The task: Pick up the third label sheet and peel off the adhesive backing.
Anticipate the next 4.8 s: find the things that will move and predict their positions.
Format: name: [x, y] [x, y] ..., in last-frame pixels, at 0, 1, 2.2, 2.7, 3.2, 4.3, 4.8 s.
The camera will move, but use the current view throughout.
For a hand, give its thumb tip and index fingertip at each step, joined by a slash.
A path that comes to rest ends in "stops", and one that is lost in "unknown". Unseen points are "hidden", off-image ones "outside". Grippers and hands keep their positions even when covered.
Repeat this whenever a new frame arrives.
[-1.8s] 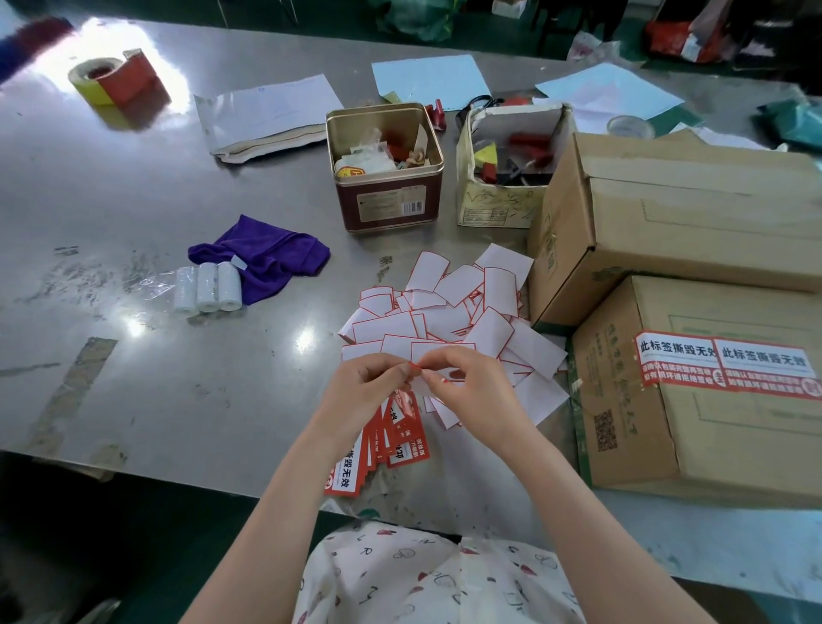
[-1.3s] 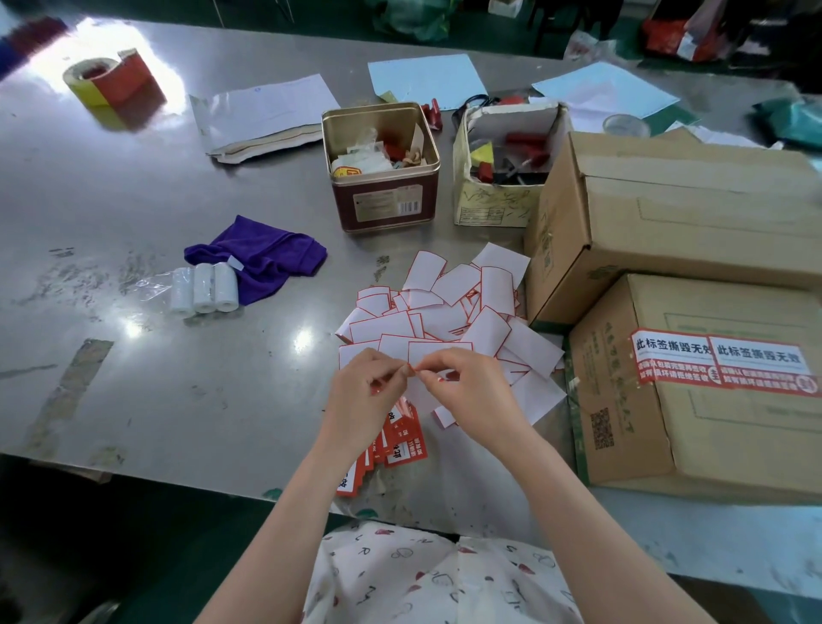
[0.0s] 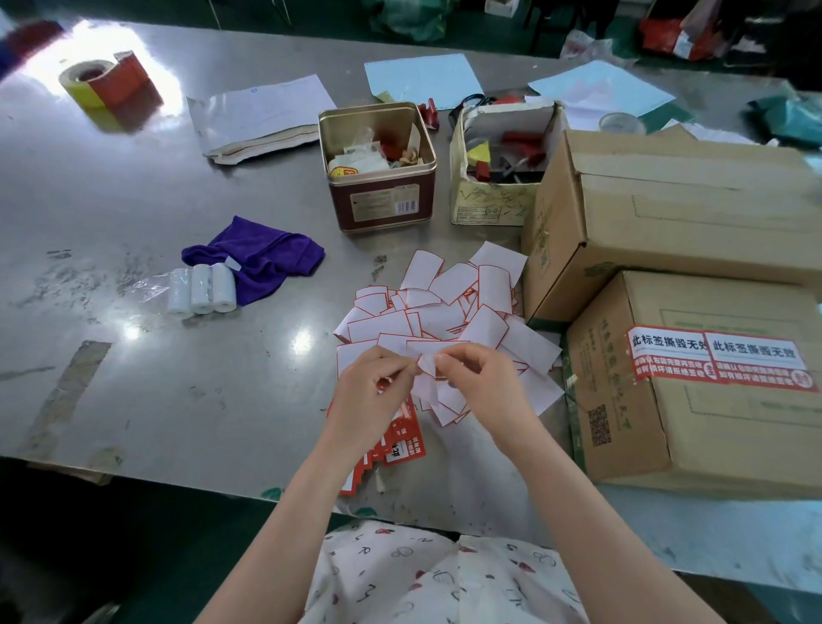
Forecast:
red and white label sticker: [429, 367] [462, 336] [451, 337] [441, 333] [442, 347] [515, 301] [791, 290]
white red-edged backing paper: [419, 371] [390, 355] hidden hidden hidden hidden [394, 352]
left hand: [411, 360]/[422, 360] [351, 356]/[354, 362] [456, 357]/[445, 345] [407, 324]/[429, 331] [392, 317]/[425, 332] [460, 300]/[457, 323] [696, 296]/[673, 301]
right hand: [437, 353]/[429, 363] [501, 327]/[489, 327] [461, 328]/[449, 334] [504, 316]/[496, 311] [480, 321]/[467, 331] [560, 281]/[550, 288] outside

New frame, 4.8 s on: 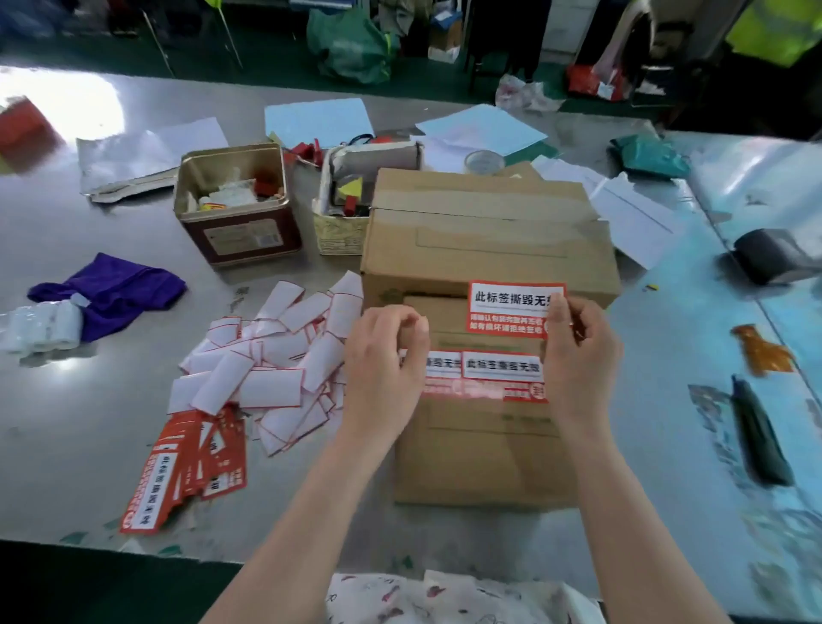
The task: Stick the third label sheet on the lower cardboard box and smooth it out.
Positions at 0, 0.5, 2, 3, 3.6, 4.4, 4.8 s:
red and white label sticker: [515, 310] [587, 365] [580, 379] [565, 380] stops
left hand: [419, 319]/[417, 324] [530, 376]/[529, 344] [537, 362]/[519, 357] [553, 390]/[542, 376] [549, 391]/[540, 366] [387, 372]/[392, 364] [197, 414]/[201, 391]
right hand: [558, 296]/[545, 306] [630, 351]/[611, 363] [624, 366]/[606, 379] [585, 392]/[584, 405] [594, 382]/[579, 352] [447, 372]/[440, 351] [245, 387]/[240, 384]

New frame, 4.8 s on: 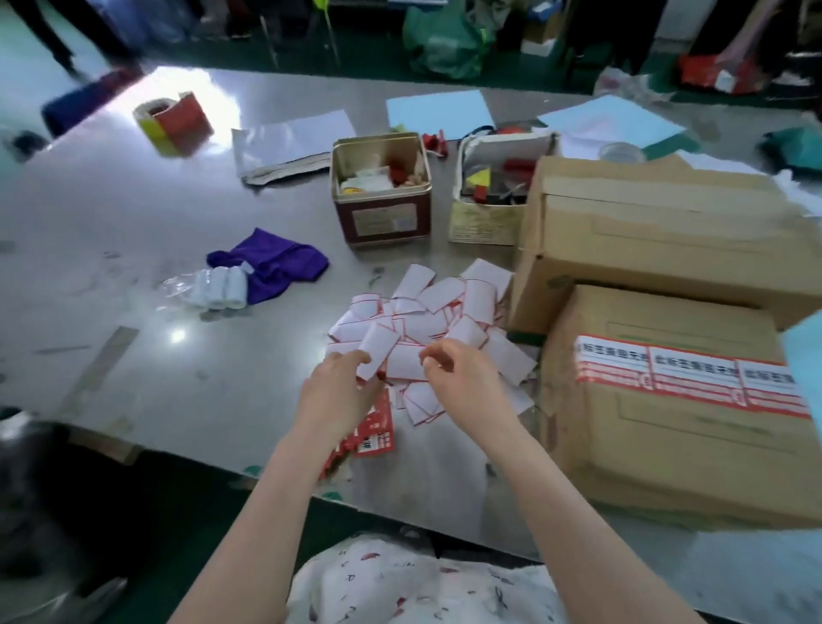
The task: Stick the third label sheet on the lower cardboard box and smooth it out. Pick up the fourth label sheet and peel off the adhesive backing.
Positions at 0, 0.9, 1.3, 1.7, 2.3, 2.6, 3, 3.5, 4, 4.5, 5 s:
red and white label sticker: hidden [323, 431] [322, 437] [319, 436] [400, 364] [412, 362] [432, 370] [478, 368] [478, 380] [469, 386] [439, 393]
red and white label sticker: hidden hidden hidden hidden hidden hidden [387, 372] [430, 435] [419, 433] stops
left hand: [372, 375]/[369, 355] [336, 435]/[323, 393] [336, 432]/[325, 397] [342, 403]/[330, 401] [375, 361]/[380, 372] [391, 350]/[392, 360] [406, 356]/[390, 379] [413, 402]/[402, 408] [437, 375]/[445, 379] [430, 379]/[437, 387] [426, 361]/[435, 371]
right hand: [430, 354]/[419, 352] [366, 408]/[362, 410] [366, 406]/[363, 410] [370, 402]/[369, 405] [422, 352]/[432, 343] [399, 375]/[423, 326] [455, 352]/[464, 333] [511, 348]/[514, 335] [511, 349]/[507, 336] [498, 352]/[497, 335] [430, 374]/[425, 363]

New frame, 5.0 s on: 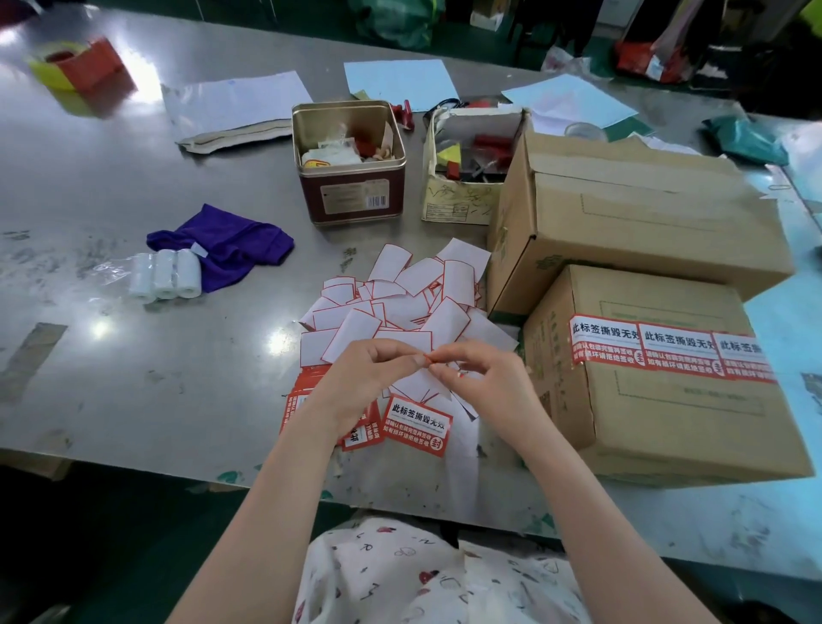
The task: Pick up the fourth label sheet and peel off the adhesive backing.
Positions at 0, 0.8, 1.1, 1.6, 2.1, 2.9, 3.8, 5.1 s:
red and white label sticker: [441, 382] [431, 387] [431, 382] [431, 380] [431, 379] [430, 376] [433, 376] [449, 275]
left hand: [426, 350]/[436, 360] [428, 346]/[439, 350] [433, 348]/[442, 348] [433, 349]/[439, 352] [435, 348]/[440, 353] [428, 347]/[436, 349] [438, 349]/[445, 351] [432, 291]/[440, 297]
right hand: [430, 363]/[423, 351] [436, 358]/[430, 355] [436, 355]/[430, 349] [436, 352]/[428, 347] [439, 351]/[430, 344] [432, 354]/[424, 347] [438, 352]/[429, 349] [469, 273]/[459, 284]

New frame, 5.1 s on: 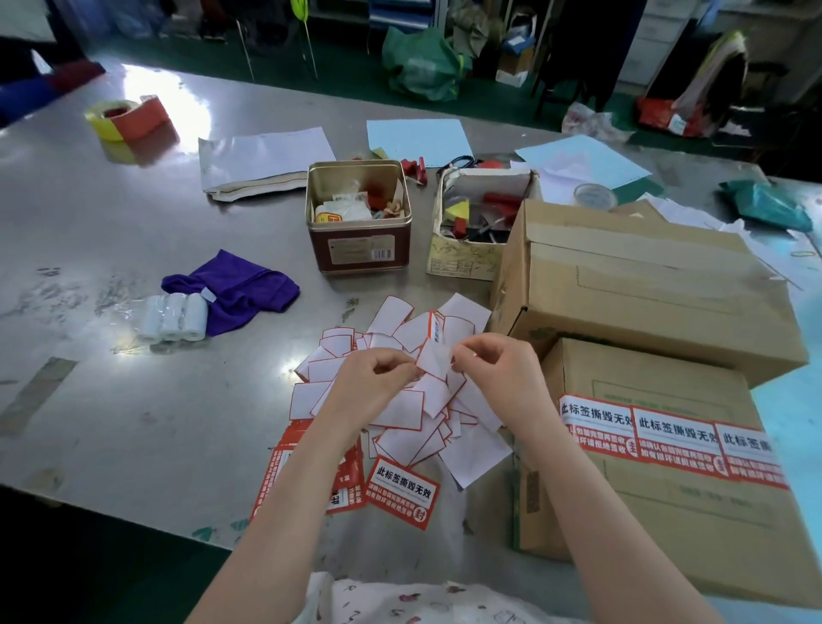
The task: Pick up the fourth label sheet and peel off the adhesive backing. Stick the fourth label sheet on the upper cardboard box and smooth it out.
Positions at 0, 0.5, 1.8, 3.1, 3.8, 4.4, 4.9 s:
red and white label sticker: [435, 345] [455, 363] [503, 348] [540, 245] [549, 248] stops
left hand: [418, 359]/[426, 366] [398, 382]/[399, 390] [491, 328]/[486, 324] [506, 230]/[505, 249] [517, 244]/[508, 268] [548, 258]/[536, 235] [589, 277]/[566, 240]
right hand: [454, 344]/[445, 354] [486, 338]/[474, 344] [514, 313]/[501, 321] [582, 232]/[573, 250] [583, 239]/[580, 256] [582, 243]/[579, 260] [623, 245]/[607, 268]

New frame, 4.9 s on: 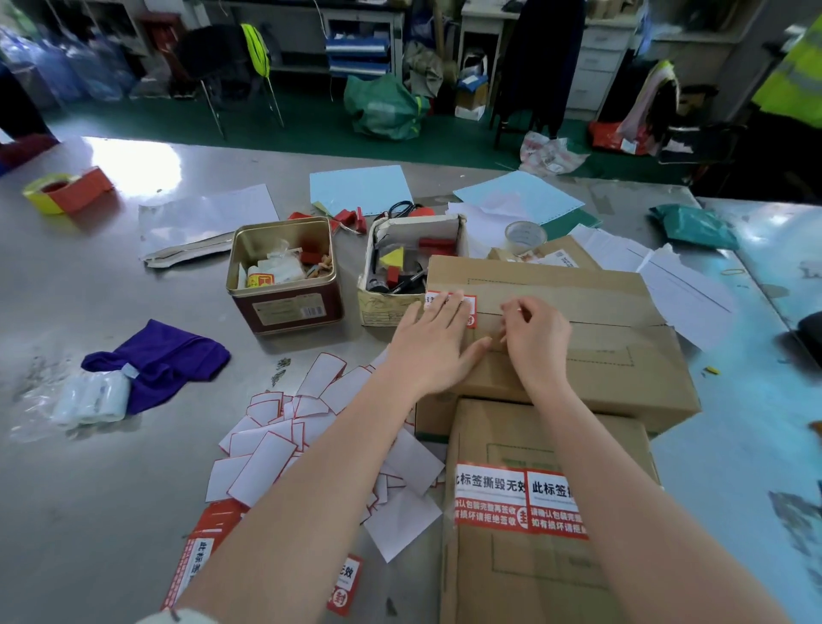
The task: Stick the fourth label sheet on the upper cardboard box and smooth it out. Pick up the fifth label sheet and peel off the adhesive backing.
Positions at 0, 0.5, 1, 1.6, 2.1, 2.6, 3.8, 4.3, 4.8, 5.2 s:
red and white label sticker: [342, 582] [342, 582] [322, 582] [322, 516] [328, 481] [335, 478] [302, 501] [303, 501] [303, 497] [307, 475]
left hand: [485, 334]/[466, 295] [412, 372]/[416, 348] [313, 558]/[312, 507] [297, 496]/[303, 502] [289, 479]/[302, 488] [305, 486]/[316, 507] [294, 471]/[312, 482] [297, 467]/[313, 479] [299, 465]/[314, 478] [294, 460]/[303, 480]
right hand: [514, 299]/[504, 322] [473, 339]/[462, 351] [339, 514]/[339, 500] [332, 493]/[343, 475] [352, 447]/[354, 417] [360, 434]/[355, 408] [308, 466]/[299, 463] [310, 464]/[301, 459] [306, 464]/[304, 461] [323, 452]/[319, 455]

